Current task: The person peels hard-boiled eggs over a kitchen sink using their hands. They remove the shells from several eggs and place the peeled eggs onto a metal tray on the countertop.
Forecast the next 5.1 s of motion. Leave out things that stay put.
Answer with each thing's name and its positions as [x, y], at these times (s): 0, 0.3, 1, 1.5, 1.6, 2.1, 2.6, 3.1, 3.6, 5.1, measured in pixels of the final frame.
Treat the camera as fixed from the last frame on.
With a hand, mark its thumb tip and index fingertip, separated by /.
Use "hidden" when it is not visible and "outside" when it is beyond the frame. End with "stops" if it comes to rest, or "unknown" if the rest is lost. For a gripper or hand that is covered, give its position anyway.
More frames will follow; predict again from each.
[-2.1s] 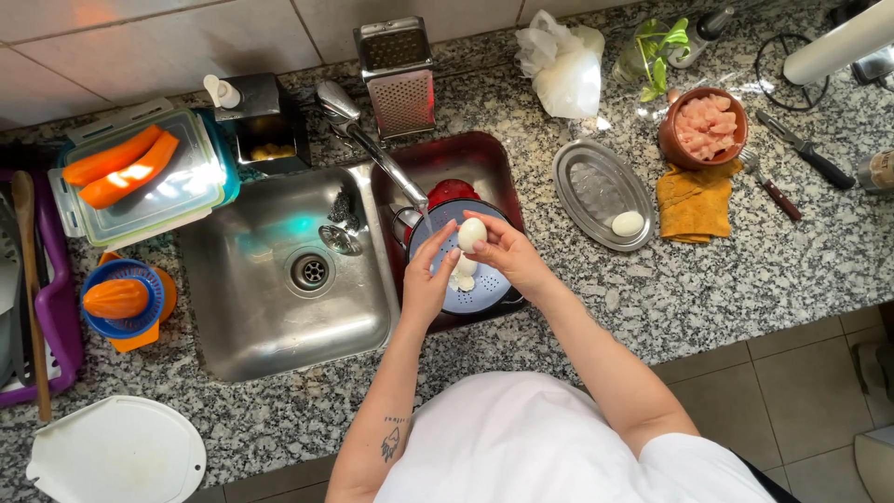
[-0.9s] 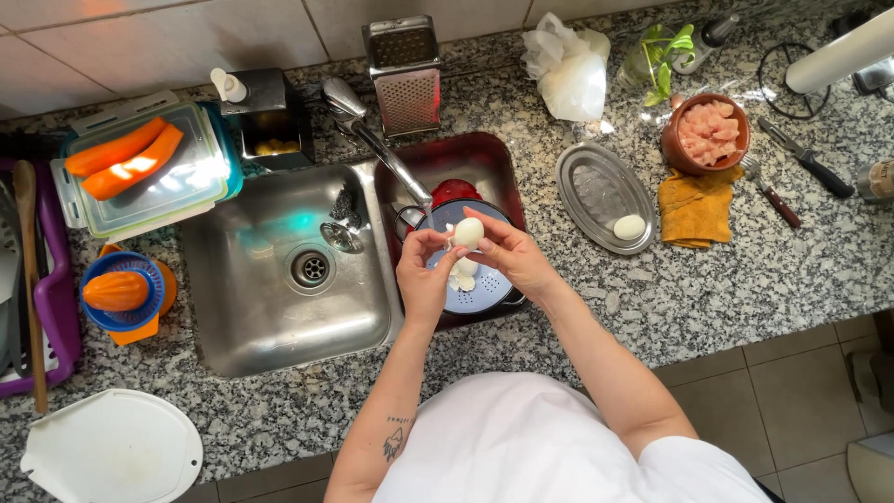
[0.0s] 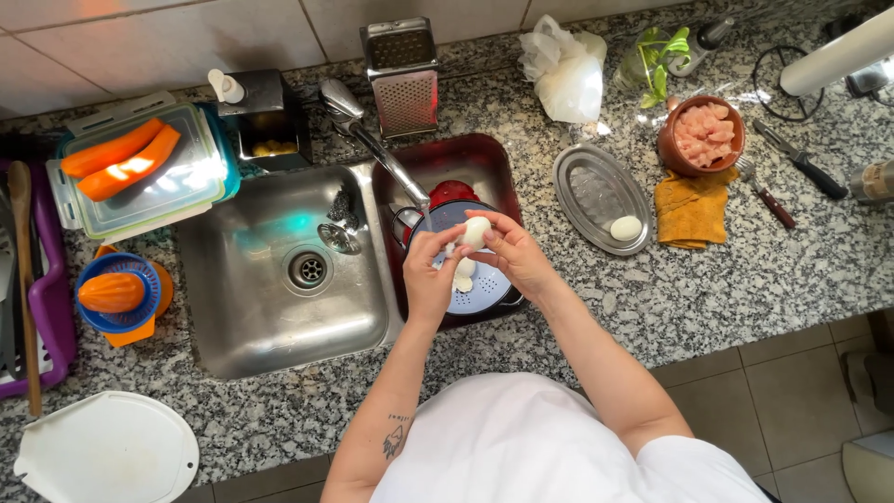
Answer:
white hard-boiled egg: [476, 232] [477, 233] [474, 234] [448, 217] [430, 219] [451, 219] [526, 203] [567, 210] [606, 217] [606, 217]
white hard-boiled egg: [467, 267] [467, 267] [467, 267] [467, 267] [467, 267] [467, 267] [467, 267] [461, 251] [445, 230] [521, 197]
left hand: [469, 247]/[459, 229] [463, 242]/[458, 240] [469, 247]/[463, 234] [437, 255]/[430, 226] [407, 232]/[408, 216] [433, 224]/[428, 211] [449, 247]/[448, 234] [465, 261]/[457, 244] [432, 218]/[440, 235] [460, 257]/[460, 253]
right hand: [483, 230]/[471, 212] [481, 231]/[472, 213] [477, 230]/[469, 222] [437, 235]/[443, 200] [425, 242]/[427, 201] [438, 240]/[446, 201] [511, 223]/[526, 191] [565, 220]/[575, 200] [441, 245]/[439, 213] [526, 212]/[516, 203]

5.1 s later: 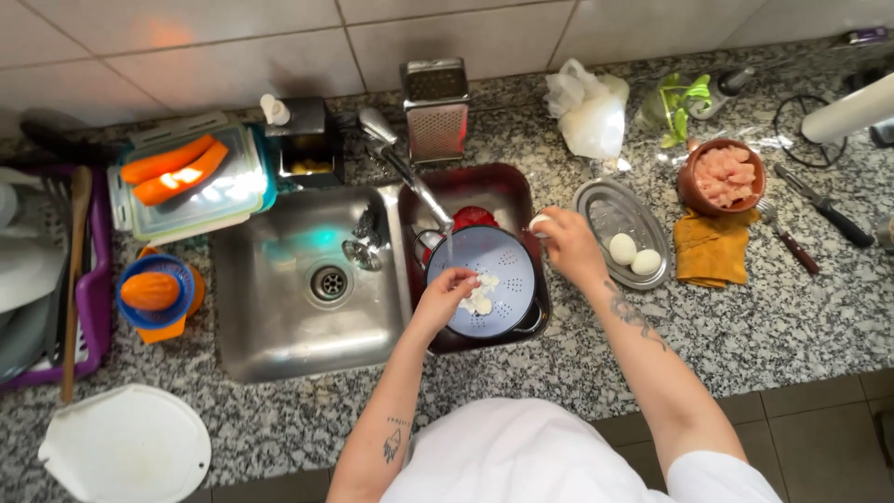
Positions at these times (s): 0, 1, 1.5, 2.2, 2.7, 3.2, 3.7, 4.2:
white hard-boiled egg: [539, 225] [472, 261] [476, 257] [479, 262] [486, 263] [489, 265] [494, 270] [501, 268]
left hand: [477, 279]/[477, 276] [462, 262]/[463, 241] [462, 256]/[467, 239] [465, 260]/[470, 248] [474, 264]/[469, 248] [471, 269]/[469, 256] [464, 265]/[471, 258] [469, 266]/[474, 247]
right hand: [543, 240]/[534, 231] [473, 280]/[478, 241] [478, 275]/[482, 239] [485, 278]/[484, 242] [492, 279]/[490, 243] [493, 287]/[502, 255] [494, 290]/[506, 260] [513, 281]/[502, 247]

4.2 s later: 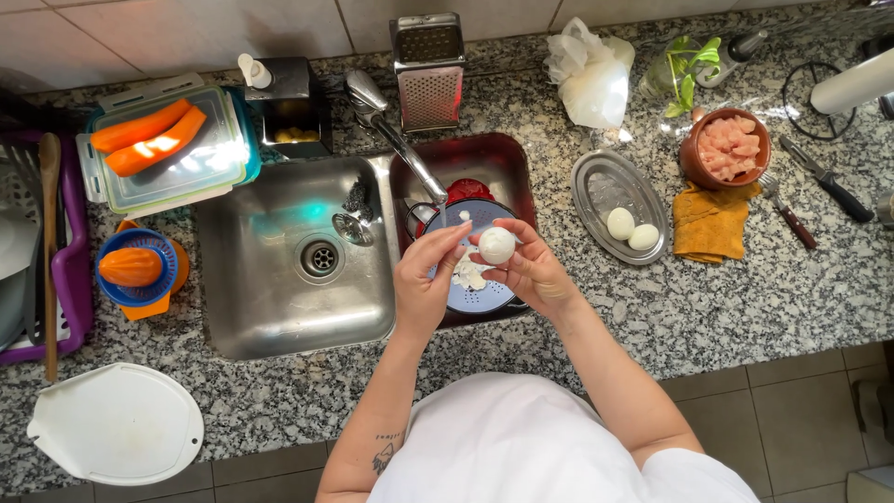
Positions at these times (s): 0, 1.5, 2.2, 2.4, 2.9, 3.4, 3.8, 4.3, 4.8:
white hard-boiled egg: [496, 245] [489, 241] [487, 246] [488, 248] [488, 252] [489, 251] [487, 254] [468, 231] [455, 231]
left hand: [463, 242]/[468, 222] [472, 251]/[480, 239] [472, 252]/[485, 238] [473, 254]/[478, 243] [465, 247]/[477, 236] [477, 249]/[478, 238] [473, 249]/[474, 242] [457, 225]/[458, 221] [444, 227]/[443, 224]
right hand: [509, 258]/[497, 222] [509, 241]/[484, 228] [506, 237]/[480, 241] [492, 247]/[477, 241] [500, 241]/[480, 256] [499, 240]/[479, 243] [500, 242]/[478, 244] [476, 215]/[465, 227] [461, 224]/[454, 221]

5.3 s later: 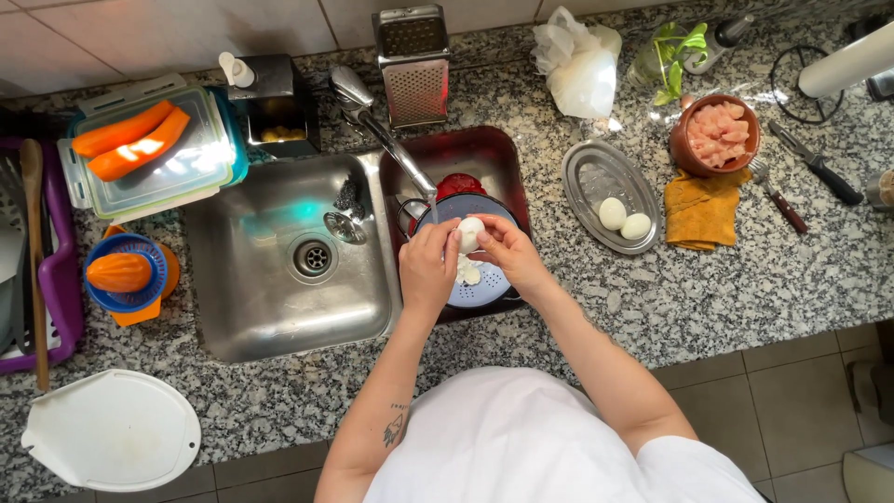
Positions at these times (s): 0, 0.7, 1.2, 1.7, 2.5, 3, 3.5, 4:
white hard-boiled egg: [469, 233] [465, 227] [436, 208] [463, 216] [462, 219] [435, 202] [461, 216] [463, 218]
left hand: [457, 232]/[457, 224] [444, 242]/[451, 210] [434, 222]/[422, 220] [461, 227]/[448, 230] [460, 232]/[452, 212] [434, 209]/[420, 198] [462, 225]/[451, 216] [463, 231]/[452, 231]
right hand: [479, 233]/[473, 216] [477, 224]/[470, 209] [443, 205]/[436, 187] [468, 218]/[462, 196] [474, 219]/[463, 202] [443, 195]/[434, 183] [472, 220]/[472, 204] [475, 220]/[475, 203]

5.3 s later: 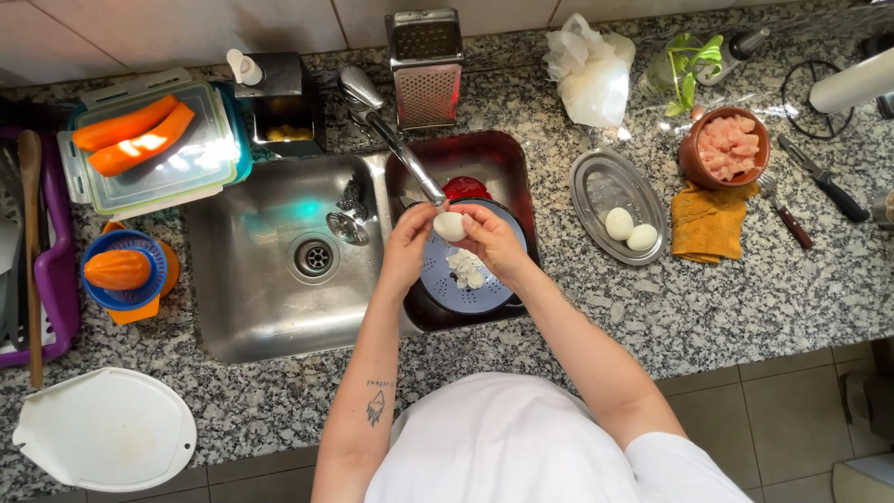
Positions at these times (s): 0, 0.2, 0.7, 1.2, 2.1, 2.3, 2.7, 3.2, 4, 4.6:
white hard-boiled egg: [450, 225] [467, 236] [487, 246] [478, 238] [475, 233] [475, 235] [478, 232] stops
left hand: [432, 225]/[440, 208] [459, 241]/[459, 218] [487, 256]/[483, 237] [475, 245]/[467, 240] [478, 244]/[448, 242] [472, 243]/[450, 238] [473, 241]/[442, 217] [468, 237]/[451, 210] [469, 237]/[440, 215] [479, 242]/[463, 218]
right hand: [463, 215]/[451, 207] [484, 221]/[464, 219] [502, 226]/[478, 227] [492, 219]/[471, 219] [489, 228]/[471, 217] [490, 229]/[473, 215] [494, 231]/[485, 212] [488, 243]/[484, 213] [490, 228]/[480, 206] [493, 226]/[477, 203]

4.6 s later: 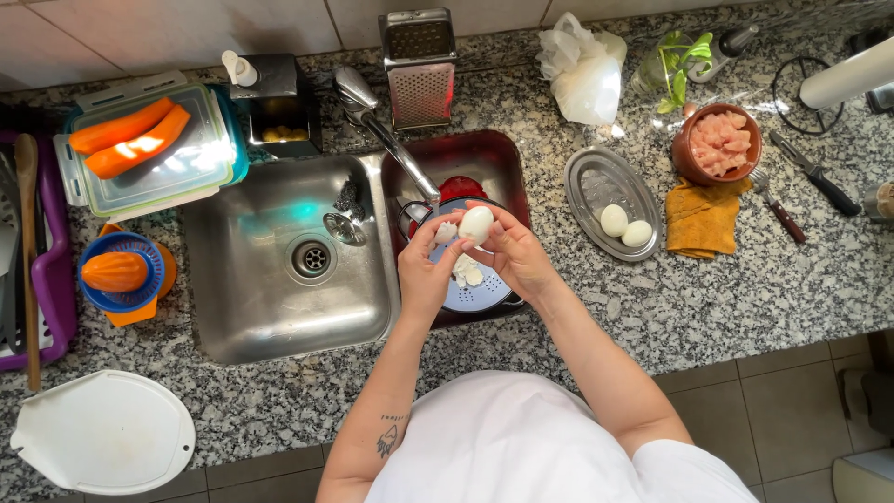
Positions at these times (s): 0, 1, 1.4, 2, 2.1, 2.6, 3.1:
left hand: [474, 240]/[458, 216] [470, 238]/[457, 229] [475, 244]/[469, 217] [470, 244]/[474, 223] [465, 240]/[470, 224] [462, 238]/[460, 226] [442, 231]/[439, 215]
right hand: [489, 223]/[472, 202] [486, 220]/[472, 202] [483, 224]/[470, 204] [485, 222]/[471, 204] [487, 221]/[469, 204] [488, 218]/[473, 203] [453, 226]/[461, 194]

